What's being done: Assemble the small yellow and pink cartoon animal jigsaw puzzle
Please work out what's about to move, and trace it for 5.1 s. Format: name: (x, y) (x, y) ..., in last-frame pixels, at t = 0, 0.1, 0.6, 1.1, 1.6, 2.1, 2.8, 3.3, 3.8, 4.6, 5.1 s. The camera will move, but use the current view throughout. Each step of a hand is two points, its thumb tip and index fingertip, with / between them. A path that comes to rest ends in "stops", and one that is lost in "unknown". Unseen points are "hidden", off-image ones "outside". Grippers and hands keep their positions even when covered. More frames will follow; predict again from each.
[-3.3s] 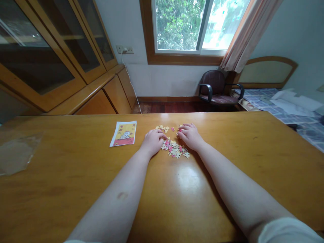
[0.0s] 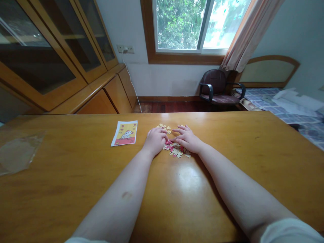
left hand: (163, 138)/(168, 141) (163, 138)/(168, 142) (166, 139)/(171, 140) (162, 138)/(168, 136) (164, 138)/(169, 139) (165, 139)/(171, 136) (163, 138)/(169, 142) (161, 138)/(166, 141) (163, 137)/(169, 137) (166, 147)/(173, 144) (173, 147)/(175, 145)
right hand: (175, 140)/(171, 141) (175, 139)/(172, 140) (177, 135)/(174, 138) (179, 132)/(177, 138) (178, 134)/(175, 138) (176, 136)/(172, 135) (179, 132)/(177, 136) (179, 133)/(176, 136) (176, 138)/(173, 141) (180, 132)/(178, 135) (175, 144)/(175, 145)

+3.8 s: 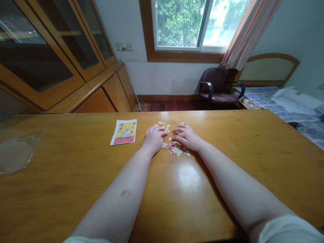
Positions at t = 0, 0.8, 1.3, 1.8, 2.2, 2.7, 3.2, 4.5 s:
left hand: (162, 136)/(168, 135) (165, 146)/(173, 143) (172, 145)/(175, 144) (170, 141)/(173, 140) (168, 137)/(170, 138) stops
right hand: (175, 137)/(172, 140) (179, 130)/(177, 133) (174, 143)/(174, 143) (176, 135)/(177, 139) (176, 148)/(179, 144) (180, 132)/(180, 134) (181, 130)/(181, 134) (176, 141)/(176, 138)

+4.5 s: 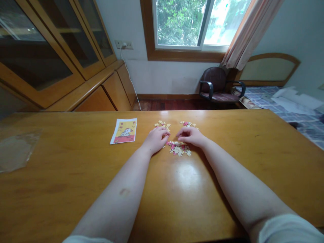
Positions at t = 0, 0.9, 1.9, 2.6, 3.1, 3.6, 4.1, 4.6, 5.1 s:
right hand: (177, 140)/(176, 137) (179, 134)/(176, 131) (178, 134)/(176, 141) (178, 133)/(174, 136) (178, 137)/(173, 139) (175, 142)/(174, 139) (176, 138)/(176, 138) (178, 135)/(178, 137) (176, 140)/(174, 140)

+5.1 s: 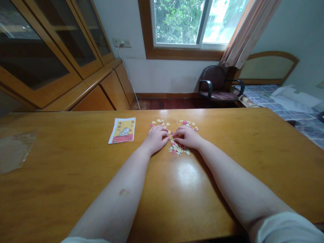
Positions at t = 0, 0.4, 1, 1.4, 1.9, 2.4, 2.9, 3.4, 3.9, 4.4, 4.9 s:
left hand: (169, 137)/(169, 139) (168, 136)/(167, 139) (172, 144)/(173, 140) (171, 138)/(171, 139) (163, 136)/(168, 137) (165, 138)/(172, 134) (161, 135)/(165, 140) (163, 136)/(168, 134) (165, 140)/(168, 141) (166, 140)/(172, 133) (166, 139)/(169, 139)
right hand: (175, 139)/(173, 139) (175, 141)/(172, 139) (180, 130)/(183, 133) (175, 137)/(176, 140) (175, 138)/(174, 139) (176, 137)/(176, 138) (174, 144)/(174, 142) (174, 145)/(175, 143) (178, 133)/(178, 134) (181, 135)/(173, 134) (176, 139)/(176, 138)

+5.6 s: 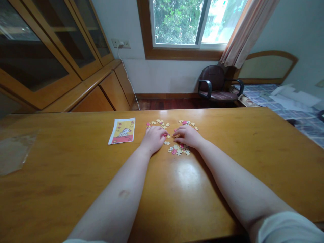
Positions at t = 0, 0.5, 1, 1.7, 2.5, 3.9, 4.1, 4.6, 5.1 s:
yellow puzzle piece: hidden hidden hidden hidden hidden (175, 146) (173, 141) (172, 140) hidden
left hand: (163, 136)/(168, 135) (165, 139)/(172, 136) (164, 137)/(170, 136) (176, 150)/(176, 148) (167, 137)/(168, 134) (177, 149)/(175, 150) (173, 141)/(171, 141) (173, 144)/(167, 141) (171, 138)/(167, 139)
right hand: (175, 140)/(173, 138) (173, 140)/(170, 141) (176, 138)/(176, 137) (178, 130)/(179, 133) (171, 149)/(172, 152) (180, 125)/(180, 132) (178, 127)/(179, 133) (173, 140)/(177, 144) (174, 137)/(169, 130)

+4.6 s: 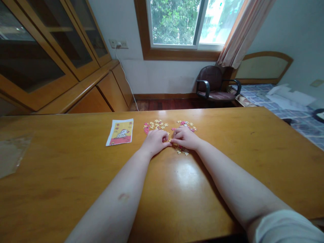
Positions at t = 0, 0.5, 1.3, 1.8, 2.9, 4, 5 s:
yellow puzzle piece: hidden hidden hidden hidden (178, 150) (173, 140) (171, 138)
left hand: (171, 144)/(166, 142) (170, 139)/(166, 140) (172, 144)/(173, 145) (167, 140)/(167, 140) (167, 141)/(172, 141) (167, 141)/(171, 143) (167, 139)/(170, 139)
right hand: (171, 141)/(175, 145) (173, 137)/(168, 131) (179, 126)/(177, 125) (174, 140)/(173, 139) (180, 132)/(182, 128) (175, 138)/(175, 136) (180, 132)/(182, 129)

